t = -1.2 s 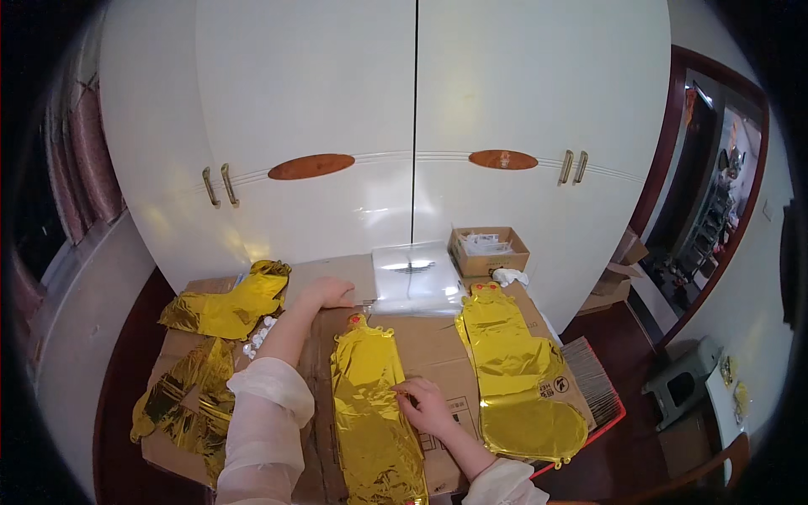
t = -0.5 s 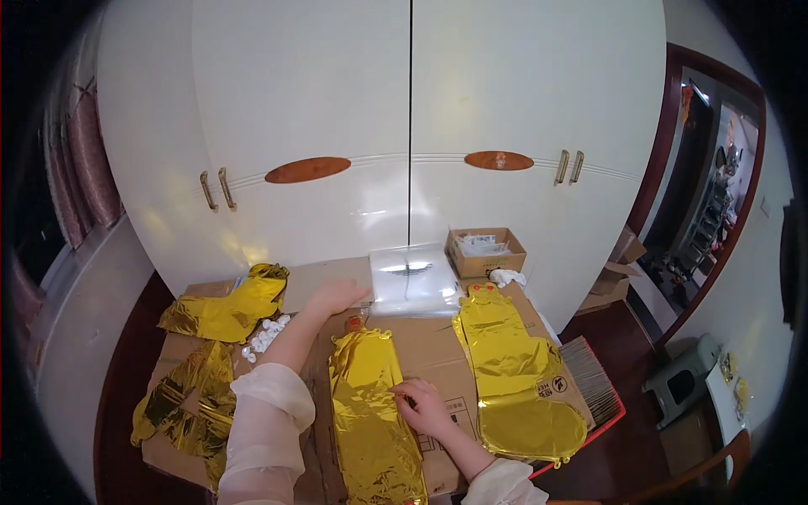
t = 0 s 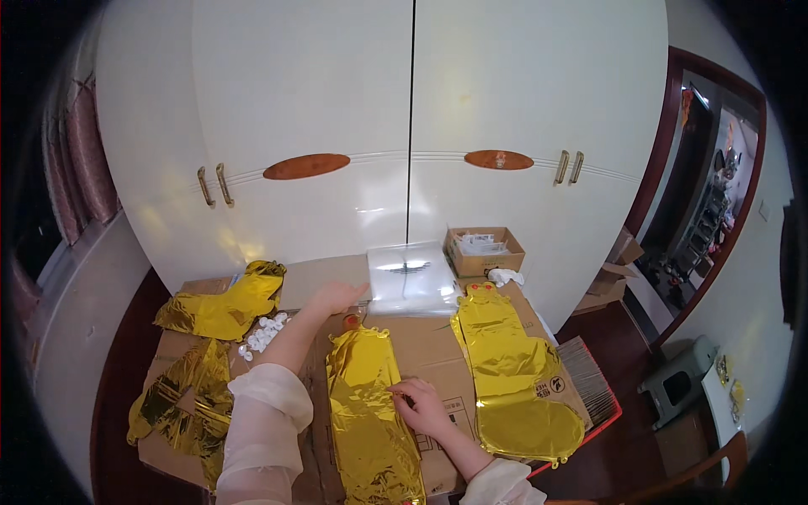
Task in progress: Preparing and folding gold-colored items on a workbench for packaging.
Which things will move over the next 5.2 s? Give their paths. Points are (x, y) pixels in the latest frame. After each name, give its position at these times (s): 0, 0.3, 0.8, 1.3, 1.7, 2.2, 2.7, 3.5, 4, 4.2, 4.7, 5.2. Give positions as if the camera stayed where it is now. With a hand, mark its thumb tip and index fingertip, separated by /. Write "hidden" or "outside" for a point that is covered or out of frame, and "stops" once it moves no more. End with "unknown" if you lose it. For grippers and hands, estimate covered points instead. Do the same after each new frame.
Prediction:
grey cardboard backing card: (324, 278) (324, 278) (324, 278) (324, 278) (323, 280) (365, 371) (364, 391) (362, 401) stops
left hand: (356, 297)/(357, 295) (335, 290)/(336, 286) (336, 301)/(329, 295) (344, 299)/(352, 292) (336, 289)/(337, 282) (380, 398)/(379, 388) (348, 404)/(355, 376) (359, 417)/(369, 394) (361, 423)/(375, 403) stops
right hand: (397, 398)/(392, 389) (395, 398)/(390, 389) (397, 397)/(392, 389) (398, 397)/(393, 388) (398, 396)/(394, 388) (419, 366)/(414, 357) (402, 383)/(414, 354) (404, 397)/(402, 375) (385, 413)/(393, 382) (384, 414)/(393, 382) (389, 422)/(389, 391) (416, 454)/(409, 442)

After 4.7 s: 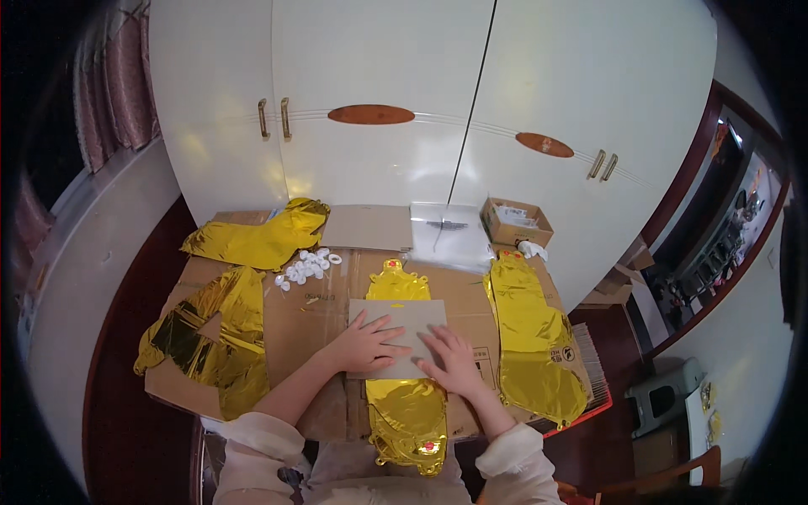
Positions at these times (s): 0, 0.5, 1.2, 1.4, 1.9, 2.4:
right hand: (420, 363)/(424, 334) (441, 397)/(437, 385) (441, 393)/(435, 377) (441, 393)/(436, 376) (435, 408)/(435, 376) (445, 441)/(434, 426)

